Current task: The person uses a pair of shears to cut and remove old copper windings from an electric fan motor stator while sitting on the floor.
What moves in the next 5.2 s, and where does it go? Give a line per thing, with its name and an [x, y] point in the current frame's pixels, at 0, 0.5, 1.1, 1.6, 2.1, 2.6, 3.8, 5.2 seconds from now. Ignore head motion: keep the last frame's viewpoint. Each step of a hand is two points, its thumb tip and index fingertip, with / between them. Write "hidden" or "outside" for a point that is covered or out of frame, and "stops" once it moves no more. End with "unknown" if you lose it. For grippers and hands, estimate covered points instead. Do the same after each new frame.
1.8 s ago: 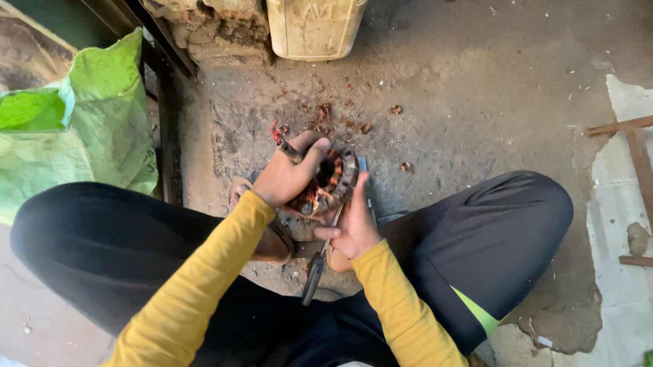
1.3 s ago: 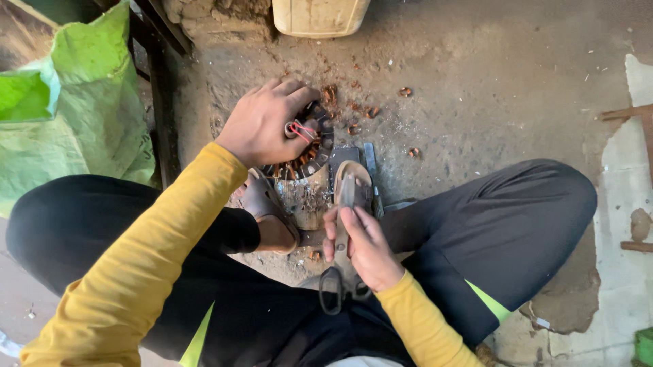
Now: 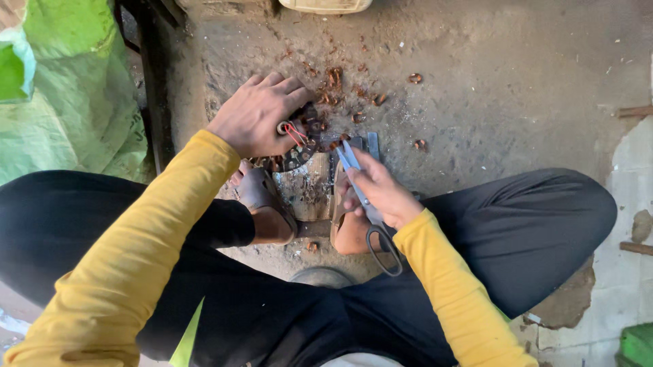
round fan motor stator with shaft and wires: [283, 135] [293, 144] [305, 150] [289, 144] [301, 142] [284, 126] [291, 125] [266, 139]
black-handled metal shears: [371, 209] [379, 206] [379, 186] [389, 181] [365, 192] [354, 197] [341, 187] [376, 183]
left hand: [297, 138]/[305, 93] [309, 150]/[321, 102] [313, 177]/[335, 129] [308, 162]/[315, 111] [319, 145]/[313, 97] [295, 107]/[276, 81] [304, 120]/[312, 90] [282, 140]/[296, 100]
right hand: [348, 171]/[341, 153] [358, 188]/[347, 181] [346, 186]/[350, 191] [367, 154]/[363, 159] [339, 157]/[340, 156] [344, 151]/[330, 161] [327, 168]/[322, 179] [353, 174]/[343, 172]

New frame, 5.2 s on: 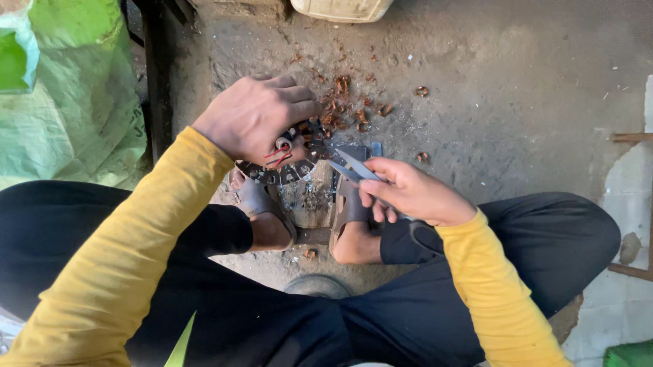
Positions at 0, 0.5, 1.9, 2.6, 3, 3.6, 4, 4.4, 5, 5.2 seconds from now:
round fan motor stator with shaft and wires: [281, 145] [298, 170] [303, 162] [327, 112] [304, 122] [302, 124] [317, 137] [295, 136] [301, 148] [305, 150]
black-handled metal shears: [388, 196] [384, 199] [370, 204] [332, 202] [330, 269] [345, 224] [343, 211] [381, 201] [379, 198] [379, 195]
bunch of copper coil windings: hidden hidden hidden hidden hidden hidden [331, 165] [367, 143] [337, 168] [334, 170]
left hand: [298, 147]/[314, 107] [313, 182]/[336, 142] [311, 169]/[328, 124] [339, 97]/[296, 65] [334, 113]/[303, 67] [338, 137]/[316, 79] [337, 128]/[320, 98] [318, 131]/[305, 84] [329, 156]/[326, 104] [324, 154]/[328, 110]
right hand: [365, 185]/[354, 181] [351, 197]/[354, 203] [356, 150]/[348, 163] [338, 143]/[333, 149] [338, 220]/[309, 235] [333, 196]/[324, 207] [337, 188]/[327, 199] [368, 166]/[359, 178] [352, 182]/[352, 195] [349, 183]/[350, 195]

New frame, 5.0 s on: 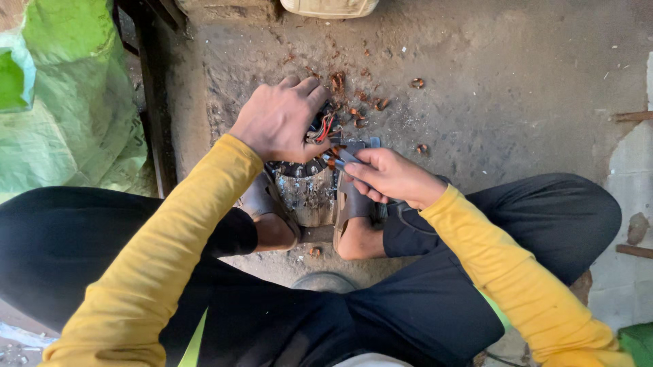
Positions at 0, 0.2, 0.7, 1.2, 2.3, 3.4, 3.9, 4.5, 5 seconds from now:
round fan motor stator with shaft and wires: [296, 138] [300, 140] [296, 142] [301, 151] [304, 139] [308, 148] [313, 143] [322, 156] [324, 140]
black-handled metal shears: [377, 183] [377, 180] [404, 168] [408, 142] [418, 127] [400, 133] [413, 134] [404, 144] [409, 140]
bunch of copper coil windings: [334, 157] [332, 158] [363, 142] [346, 143] [350, 125] [350, 133] [357, 130] [364, 145] [376, 128]
left hand: [325, 144]/[318, 93] [319, 142]/[320, 99] [309, 145]/[314, 104] [323, 166]/[332, 114] [323, 158]/[323, 104] [316, 161]/[331, 116] [316, 161]/[335, 106] [330, 175]/[336, 127] [326, 155]/[331, 110]
right hand: [349, 169]/[350, 183] [347, 170]/[348, 183] [377, 154]/[379, 168] [363, 151]/[380, 163] [364, 142]/[377, 146] [353, 152]/[370, 145] [360, 147]/[373, 148] [367, 168]/[378, 163] [377, 147]/[376, 154]

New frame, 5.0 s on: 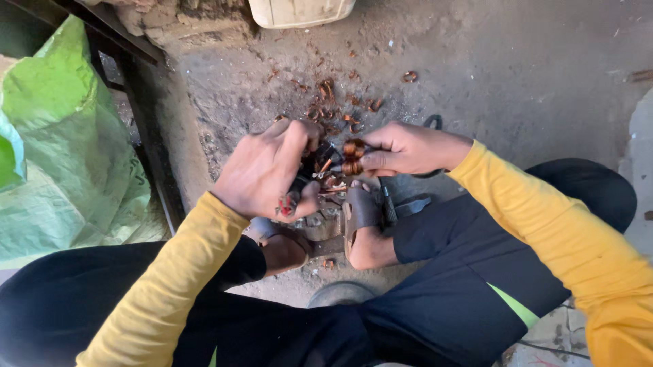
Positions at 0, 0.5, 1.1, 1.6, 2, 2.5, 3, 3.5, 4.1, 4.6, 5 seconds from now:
round fan motor stator with shaft and wires: [304, 173] [306, 178] [305, 187] [294, 184] [297, 184] [308, 196] [308, 195] [299, 179] [310, 175] [300, 189] [288, 172]
black-handled metal shears: [396, 153] [408, 138] [376, 176] [409, 139] [396, 144] [376, 161] [373, 164] [413, 130] [398, 134] [382, 165] [392, 187]
bunch of copper coil windings: [353, 158] [338, 161] [339, 173] [325, 152] stops
left hand: [308, 186]/[306, 142] [315, 197]/[310, 144] [321, 202]/[309, 156] [309, 195]/[294, 146] [316, 197]/[297, 147] [322, 207]/[311, 141] [333, 204]/[310, 137] [323, 189]/[289, 146] [322, 188]/[301, 115] [297, 157]/[284, 121] [274, 137]/[274, 111]
right hand: [363, 165]/[364, 170] [351, 169]/[369, 160] [355, 173]/[349, 185] [372, 140]/[371, 126] [356, 159]/[364, 153] [344, 180]/[350, 178] [335, 176]/[351, 172] [365, 109]/[369, 117] [363, 120]/[370, 121] [369, 122]/[374, 118] [327, 167]/[303, 125]

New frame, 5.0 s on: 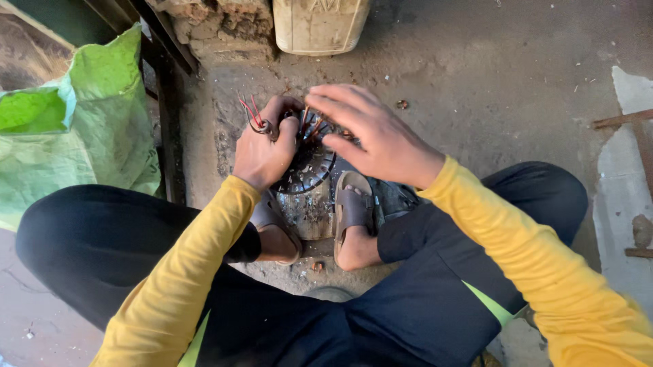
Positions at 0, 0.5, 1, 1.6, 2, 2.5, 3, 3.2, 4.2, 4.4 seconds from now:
round fan motor stator with shaft and wires: [298, 153] [300, 154] [280, 153] [289, 104] [303, 94] [308, 90] [311, 111] [296, 124] [303, 150] [301, 146]
black-handled metal shears: [386, 192] [386, 192] [386, 192] [411, 135] [349, 191] [346, 187] [365, 175] [390, 161] [360, 174] [352, 174]
left hand: [291, 119]/[294, 103] [297, 132]/[294, 115] [276, 123]/[275, 114] [279, 71]/[288, 46] [294, 74]/[289, 31] [302, 85]/[296, 33] [328, 120]/[329, 67] [311, 137]/[319, 87] [315, 155]/[323, 109] [313, 152]/[316, 97]
right hand: [330, 138]/[315, 101] [315, 147]/[316, 144] [399, 141]/[403, 140] [404, 114]/[389, 119] [331, 151]/[321, 174] [324, 146]/[319, 169] [323, 138]/[328, 148] [360, 120]/[359, 141] [337, 151]/[347, 161] [337, 148]/[340, 162]

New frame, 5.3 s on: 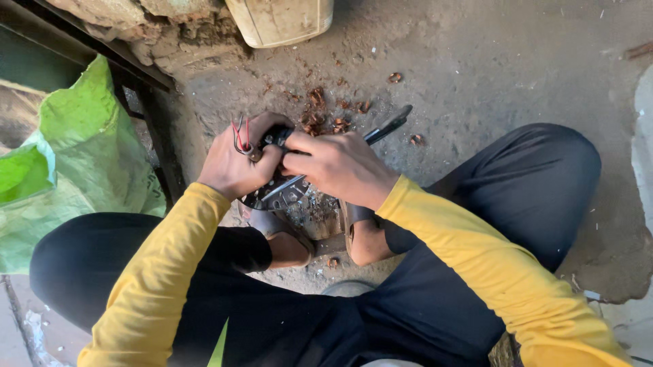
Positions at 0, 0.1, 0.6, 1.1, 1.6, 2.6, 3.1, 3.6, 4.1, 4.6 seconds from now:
round fan motor stator with shaft and wires: [270, 166] [273, 170] [277, 207] [284, 200] [283, 200] [288, 177] [279, 170] [285, 165] [304, 207] [316, 215]
black-handled metal shears: [335, 156] [340, 162] [354, 189] [344, 184] [338, 191] [339, 173] [401, 160] [362, 194] stops
left hand: [273, 148]/[283, 125] [276, 153]/[286, 130] [292, 187]/[303, 173] [298, 177]/[307, 171] [297, 180]/[302, 171] [295, 155]/[285, 153] [275, 148]/[283, 132] [275, 138]/[293, 122] [300, 176]/[317, 161] [315, 185]/[327, 182]
right hand: [297, 170]/[293, 164] [304, 177]/[296, 174] [328, 217]/[320, 214] [324, 204]/[301, 195] [329, 212]/[299, 200] [328, 171]/[309, 150] [373, 154]/[387, 143] [351, 139]/[337, 120] [314, 193]/[316, 194] [325, 169]/[334, 194]

